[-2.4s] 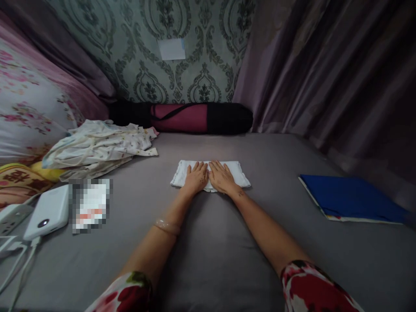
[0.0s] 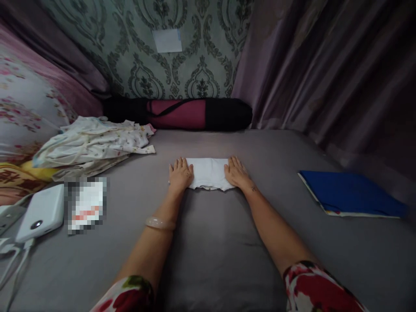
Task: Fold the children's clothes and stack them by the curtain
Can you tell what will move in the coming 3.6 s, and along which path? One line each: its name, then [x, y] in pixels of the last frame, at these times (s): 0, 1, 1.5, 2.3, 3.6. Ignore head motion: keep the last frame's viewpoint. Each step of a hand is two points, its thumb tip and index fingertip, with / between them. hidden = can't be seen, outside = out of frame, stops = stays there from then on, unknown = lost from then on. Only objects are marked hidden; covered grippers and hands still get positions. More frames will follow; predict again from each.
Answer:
left hand: [191, 166]/[184, 159] [178, 170]/[179, 162] [172, 169]/[174, 162] [168, 168]/[171, 162] [195, 170]/[195, 162]
right hand: [226, 166]/[230, 159] [211, 167]/[213, 158] [200, 167]/[202, 158] [184, 168]/[188, 159] [206, 166]/[206, 157]

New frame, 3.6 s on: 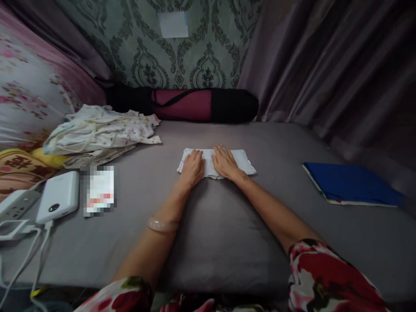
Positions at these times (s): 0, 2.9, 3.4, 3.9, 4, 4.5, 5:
plain white baby garment: [216, 163] [241, 164] [413, 189] outside outside outside [413, 185]
left hand: [203, 160]/[202, 152] [220, 148]/[215, 135] [306, 161]/[304, 155] [334, 170]/[333, 161] [334, 171]/[332, 162] [320, 175]/[316, 169] [296, 177]/[292, 174]
right hand: [213, 156]/[213, 147] [265, 164]/[262, 159] [380, 178]/[372, 168] unknown

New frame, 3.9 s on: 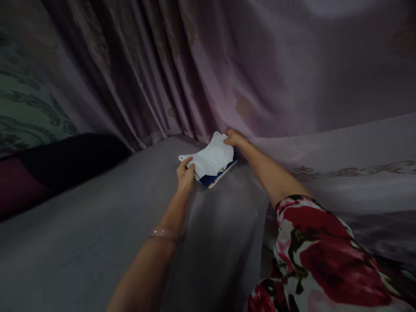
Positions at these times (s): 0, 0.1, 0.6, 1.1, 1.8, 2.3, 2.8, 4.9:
plain white baby garment: [210, 159] [212, 158] [211, 161] [206, 165] [193, 171] stops
cream patterned button-up baby shirt: outside outside outside outside outside outside outside [75, 227]
left hand: [194, 165]/[192, 158] [196, 165]/[194, 158] [194, 172]/[192, 168] [178, 188]/[177, 186] [23, 281]/[20, 283] outside outside outside

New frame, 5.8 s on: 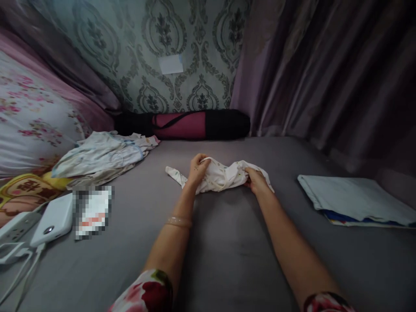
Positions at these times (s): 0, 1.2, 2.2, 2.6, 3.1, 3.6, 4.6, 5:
cream patterned button-up baby shirt: [222, 176] [220, 179] [221, 179] [221, 176] [224, 177] [225, 176] [222, 164] [209, 166]
left hand: [209, 160]/[209, 160] [208, 164]/[209, 165] [231, 163]/[233, 164] [211, 157]/[213, 157] [203, 175]/[202, 174] [204, 169]/[203, 172] [194, 140]/[195, 141] [173, 127]/[173, 131]
right hand: [243, 167]/[244, 170] [234, 169]/[230, 164] [233, 167]/[230, 164] [237, 160]/[235, 161] [242, 160]/[241, 160] [243, 160]/[242, 160] [245, 147]/[243, 148] [245, 137]/[247, 140]

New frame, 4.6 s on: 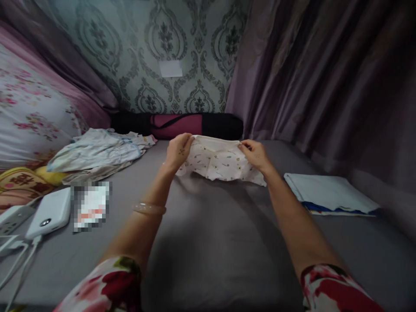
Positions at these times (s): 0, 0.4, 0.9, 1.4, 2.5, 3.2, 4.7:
cream patterned button-up baby shirt: [218, 161] [205, 162] [205, 136] [208, 146] [207, 153] [205, 209] [203, 179]
left hand: [194, 138]/[195, 140] [179, 124]/[178, 128] [177, 117]/[177, 121] [186, 119]/[184, 124] [180, 123]/[183, 126] [165, 131]/[167, 132] [188, 152]/[186, 153]
right hand: [239, 146]/[237, 146] [240, 135]/[241, 138] [236, 124]/[236, 129] [236, 130]/[237, 134] [236, 124]/[234, 128] [247, 136]/[245, 141] [222, 153]/[223, 154]

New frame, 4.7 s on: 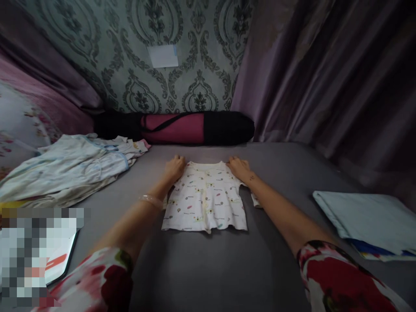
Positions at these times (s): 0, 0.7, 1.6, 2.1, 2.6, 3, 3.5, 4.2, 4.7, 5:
left hand: [186, 162]/[184, 163] [201, 176]/[194, 167] [243, 211]/[244, 204] [246, 215]/[240, 211] [244, 215]/[240, 213] [250, 214]/[249, 215] [245, 210]/[241, 197] [246, 211]/[236, 196] stops
right hand: [228, 163]/[229, 163] [217, 170]/[219, 163] [276, 182]/[267, 178] [282, 181]/[278, 180] [276, 180]/[274, 180] [282, 178]/[278, 174] [267, 176]/[263, 171] [253, 179]/[256, 173] [248, 170]/[245, 171] [247, 172]/[246, 172]

